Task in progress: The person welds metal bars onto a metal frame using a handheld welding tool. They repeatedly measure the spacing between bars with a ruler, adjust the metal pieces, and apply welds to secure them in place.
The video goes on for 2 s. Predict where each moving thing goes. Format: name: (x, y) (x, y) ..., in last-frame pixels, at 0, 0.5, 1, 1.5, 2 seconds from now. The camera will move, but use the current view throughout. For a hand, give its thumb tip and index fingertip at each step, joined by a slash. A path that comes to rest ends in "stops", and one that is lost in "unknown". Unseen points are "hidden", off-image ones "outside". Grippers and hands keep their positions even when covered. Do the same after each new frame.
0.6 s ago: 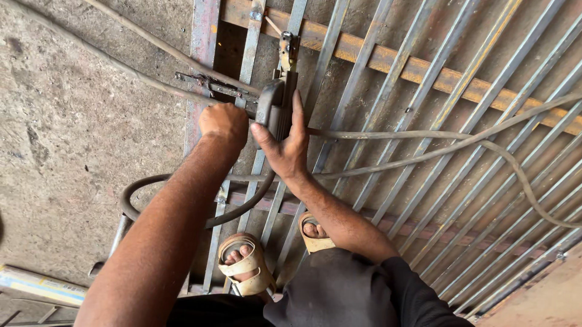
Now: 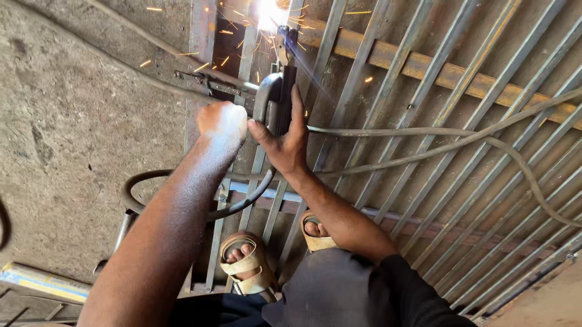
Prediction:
right hand: (252, 126)/(292, 85) (256, 124)/(296, 81) (267, 124)/(303, 87) stops

